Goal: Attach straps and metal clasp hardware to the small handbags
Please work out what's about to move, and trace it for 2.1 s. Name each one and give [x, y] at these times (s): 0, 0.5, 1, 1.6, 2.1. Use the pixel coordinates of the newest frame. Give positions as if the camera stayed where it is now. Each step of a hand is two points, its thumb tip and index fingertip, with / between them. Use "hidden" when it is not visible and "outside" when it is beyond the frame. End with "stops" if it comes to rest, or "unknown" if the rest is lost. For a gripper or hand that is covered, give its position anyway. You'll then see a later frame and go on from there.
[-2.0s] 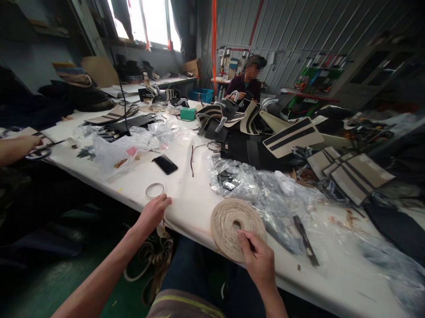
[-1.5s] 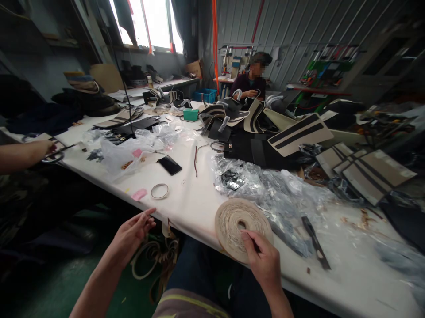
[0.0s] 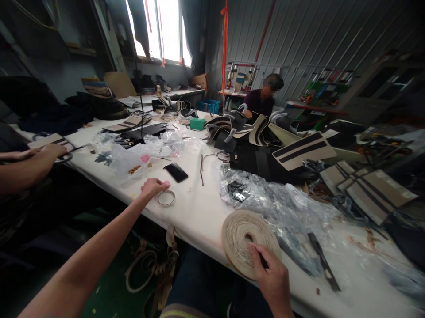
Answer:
small pink paper piece: [165, 184] [156, 181] [134, 211] [128, 238] [132, 243]
left hand: [169, 184]/[162, 186] [162, 182]/[161, 185] [140, 214]/[143, 209] [131, 239]/[138, 231] [136, 239]/[141, 236]

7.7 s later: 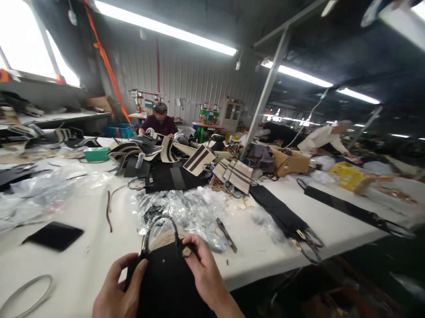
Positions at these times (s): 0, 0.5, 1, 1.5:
small black handbag with handle and straps: [167, 283] [169, 291] [170, 302] [169, 282]
right hand: [186, 250]/[184, 251] [195, 247]/[191, 238] [196, 249]/[193, 238] [188, 243]/[183, 233]

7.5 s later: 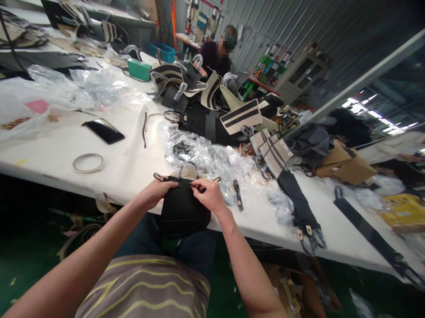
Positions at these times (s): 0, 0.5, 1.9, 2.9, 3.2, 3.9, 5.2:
left hand: [181, 185]/[178, 184] [181, 184]/[179, 185] [185, 186]/[183, 186] [186, 187]/[184, 186] [191, 186]/[187, 181] [196, 188]/[190, 180] [180, 179]/[170, 172]
right hand: [195, 188]/[190, 185] [192, 188]/[187, 190] [190, 189]/[188, 194] [194, 192]/[185, 194] [196, 185]/[201, 169] [195, 193]/[194, 183] [258, 171]/[256, 170]

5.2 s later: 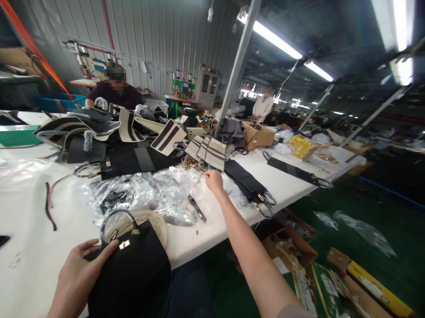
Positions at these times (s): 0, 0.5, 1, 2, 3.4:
small black handbag with handle and straps: [129, 269] [132, 270] [134, 270] [127, 286] [117, 284]
small metal clasp piece: hidden hidden hidden [135, 257] [115, 266]
right hand: [199, 181]/[198, 181] [204, 184]/[208, 182] [207, 181]/[208, 179] [137, 258]/[139, 254] [115, 270]/[120, 264]

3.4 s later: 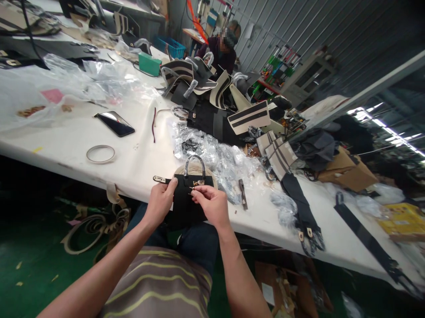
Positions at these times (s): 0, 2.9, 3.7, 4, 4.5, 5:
small metal clasp piece: [192, 188] [280, 181] [211, 200] [205, 189] hidden hidden
left hand: [178, 180]/[174, 196] [192, 183]/[186, 185] [194, 186]/[188, 188] stops
right hand: [193, 191]/[193, 189] [285, 177]/[280, 176] [212, 202]/[207, 196] [208, 191]/[208, 180] [215, 188]/[212, 187] [213, 191]/[209, 193]

